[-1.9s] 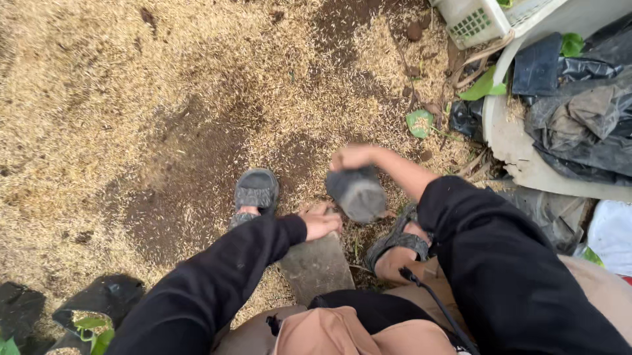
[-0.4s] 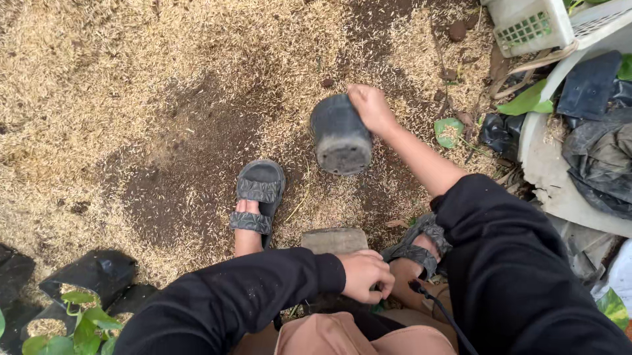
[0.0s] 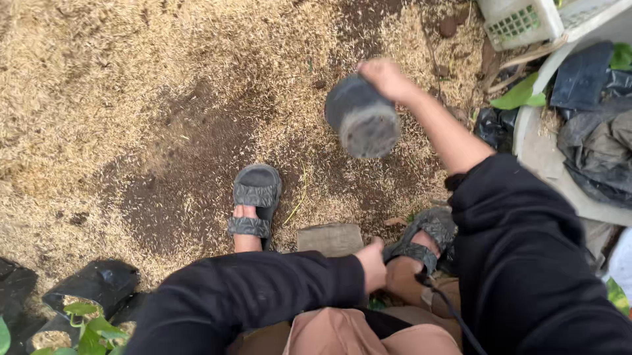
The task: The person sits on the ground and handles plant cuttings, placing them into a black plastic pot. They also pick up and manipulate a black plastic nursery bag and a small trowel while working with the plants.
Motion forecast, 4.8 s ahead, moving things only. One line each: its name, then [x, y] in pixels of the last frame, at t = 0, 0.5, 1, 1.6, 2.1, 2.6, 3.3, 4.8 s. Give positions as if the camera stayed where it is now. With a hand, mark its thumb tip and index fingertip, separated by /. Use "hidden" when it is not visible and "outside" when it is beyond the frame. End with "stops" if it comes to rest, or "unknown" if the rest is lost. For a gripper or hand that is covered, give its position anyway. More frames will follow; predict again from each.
black plastic pot: [362, 115] [423, 123] [356, 286] [354, 269] [384, 219] [359, 149] [312, 159] [446, 116]
small wooden stool: [330, 240] [304, 219] [158, 69] [181, 116] [175, 92] [174, 95] [177, 99] [303, 53]
left hand: [367, 288]/[364, 281] [289, 224]/[280, 215] [113, 130]/[109, 133] [164, 156]/[167, 174] [173, 124]/[125, 111] [156, 123]/[110, 101] [171, 125]/[139, 100] [429, 132]/[418, 120]
right hand: [357, 65]/[367, 86] [441, 76]/[441, 96] [330, 251]/[346, 260] [321, 237]/[336, 244] [360, 184]/[372, 190] [350, 106]/[363, 122] [323, 112]/[323, 131] [484, 199]/[499, 196]

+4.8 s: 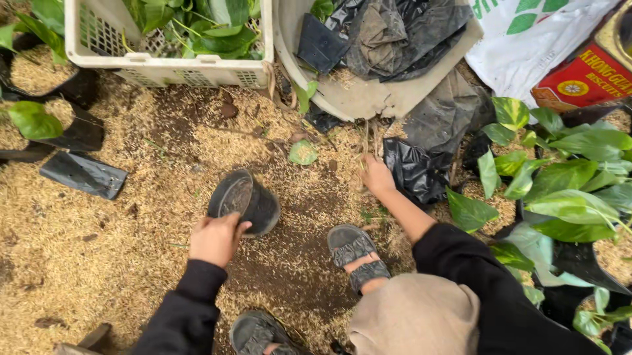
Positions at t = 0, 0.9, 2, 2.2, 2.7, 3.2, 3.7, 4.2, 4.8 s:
black plastic pot: [244, 203] [239, 177] stops
small knife with pale handle: hidden hidden hidden hidden hidden [401, 140] [370, 68] [202, 34] [202, 34]
small round green leaf: [303, 152] [303, 152] [349, 88] stops
left hand: [250, 224]/[236, 222] [280, 234]/[292, 214] [387, 287]/[390, 285] [385, 285]/[388, 286] [385, 284]/[387, 286] [388, 279]/[389, 280] [386, 274]/[386, 276] [331, 227]/[338, 215] [276, 178]/[275, 172]
right hand: [360, 171]/[365, 158] [332, 144]/[324, 139] [364, 155]/[357, 149] [364, 167]/[360, 160] [405, 119]/[415, 110] [402, 142]/[409, 137] [374, 92]/[388, 82] [346, 141]/[349, 130] [367, 158]/[373, 152]

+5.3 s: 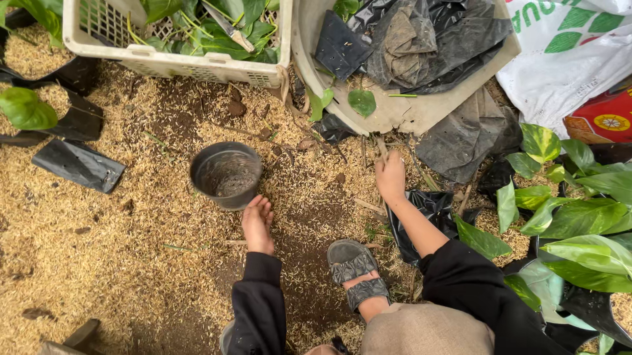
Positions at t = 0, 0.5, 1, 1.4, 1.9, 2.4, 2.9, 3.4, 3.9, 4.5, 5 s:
black plastic pot: [226, 175] [251, 160] [226, 165] [224, 159] [224, 159] [234, 159] [247, 181] [129, 240] [113, 328] [111, 323] [111, 323]
white plastic crate of cuttings: [180, 35] [180, 35] [180, 35] [163, 24] [170, 27] [191, 44] stops
bunch of dried stalks and leaves: [290, 96] [290, 96] [280, 85] [289, 106] [331, 131] [305, 189] [270, 118] [259, 148] [251, 136] [273, 266] [221, 261]
left hand: [255, 202]/[261, 194] [290, 180]/[286, 170] [215, 210]/[210, 192] [246, 184]/[244, 167] [241, 95]/[208, 69] [264, 152]/[231, 130] [274, 218]/[255, 199] [155, 255]/[152, 252] [145, 285]/[104, 287] [266, 232]/[301, 212] [206, 241]/[221, 233]
right hand: [379, 159]/[387, 155] [344, 168]/[344, 157] [277, 109]/[291, 100] [327, 133]/[322, 127] [362, 151]/[359, 139] [303, 168]/[289, 151] [301, 121]/[300, 108] [292, 153]/[285, 152] [300, 136]/[301, 127] [290, 231]/[295, 229] [264, 257]/[241, 244]

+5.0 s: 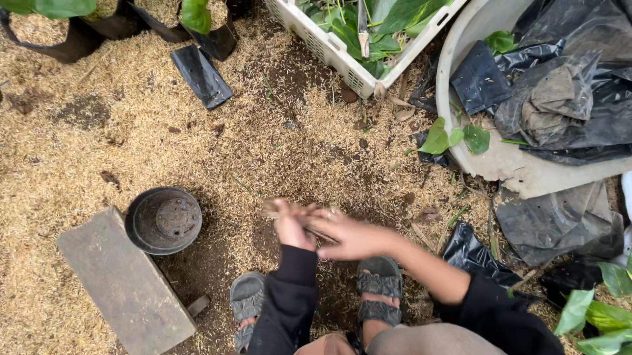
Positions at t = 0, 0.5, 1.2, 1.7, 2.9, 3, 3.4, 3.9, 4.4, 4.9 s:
bunch of dried stalks and leaves: [301, 222] [281, 240] [282, 237] [320, 224] [350, 192] [352, 190] [351, 189] [392, 199] [389, 218] [393, 219]
left hand: [278, 198]/[291, 199] [259, 214]/[268, 218] [258, 209]/[268, 211] [287, 198]/[299, 205] [317, 172]/[326, 181] [320, 169]/[328, 178] [325, 167]/[334, 176] [373, 190]/[386, 197] [367, 191]/[373, 198] [365, 188]/[372, 194]
right hand: [321, 238]/[307, 217] [353, 114]/[359, 110] [306, 155]/[309, 154] [353, 188]/[348, 176] [380, 143]/[379, 133] [377, 142]/[376, 133] [388, 140]/[388, 136] [391, 214]/[395, 190] [468, 225]/[475, 227] [471, 198]/[475, 205]

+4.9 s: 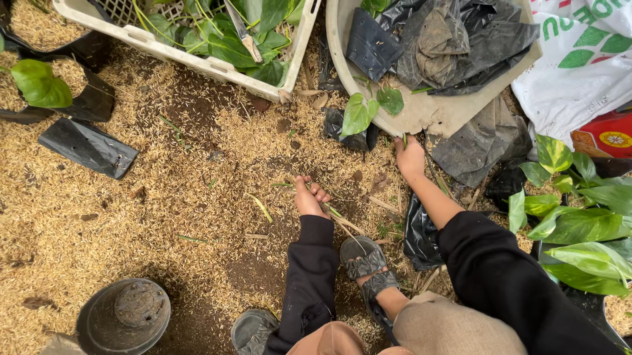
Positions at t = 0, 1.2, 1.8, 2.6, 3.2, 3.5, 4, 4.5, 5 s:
bunch of dried stalks and leaves: [324, 205] [342, 166] [386, 84] [360, 31] stops
folded black nursery bag: [373, 45] [373, 45] [373, 45] [373, 45] [362, 10] outside outside [396, 37] [396, 37]
crumpled muddy black plastic: [459, 49] [459, 49] [459, 49] [474, 4] [472, 15] stops
light green two-leaf cutting: [358, 114] [358, 114] [358, 114] [358, 114] [358, 114] [358, 114] [358, 114] outside outside
left hand: [298, 177]/[308, 178] [338, 158]/[354, 159] [329, 184]/[308, 167] [334, 195]/[306, 174] [334, 191]/[305, 171] [334, 191]/[304, 172] stops
right hand: [396, 138]/[403, 143] [346, 174]/[342, 167] [425, 100]/[430, 69] [398, 45]/[401, 19] [361, 61]/[353, 37] outside outside [358, 30]/[355, 24] outside

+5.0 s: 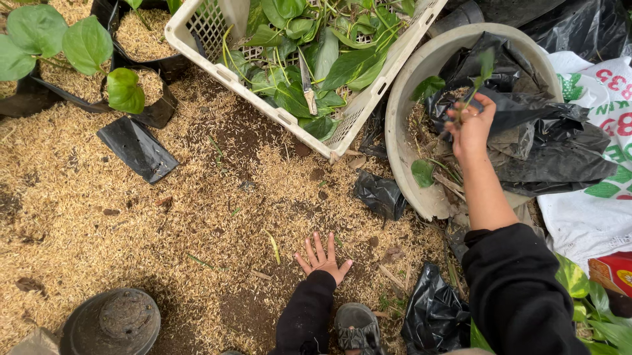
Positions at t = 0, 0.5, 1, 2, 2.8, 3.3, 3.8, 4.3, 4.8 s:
white plastic crate of cuttings: [308, 54] [308, 54] [308, 54] [308, 54] [308, 54] [316, 97] [289, 161] stops
light green two-leaf cutting: [483, 71] [424, 84] [430, 76] outside [461, 214] [447, 169] stops
dark green leafy cutting: [429, 88] [434, 85] [461, 83] [110, 244] hidden hidden hidden hidden hidden
long-leaf green cutting: hidden hidden hidden hidden hidden hidden [303, 153] [306, 158] [183, 207]
left hand: [354, 261]/[329, 234] [353, 262]/[329, 234] [357, 268]/[333, 240] [131, 306]/[166, 292] [218, 325]/[205, 296] [223, 307]/[214, 278] [235, 298]/[224, 269] [226, 297]/[218, 268] [137, 276]/[224, 259]
right hand: [463, 110]/[474, 97] [421, 119]/[425, 104] [428, 113]/[431, 104] [181, 350]/[128, 337] [404, 221]/[413, 194] [309, 202]/[304, 183] [288, 194]/[283, 187] [288, 127]/[286, 121] [212, 247]/[211, 235]

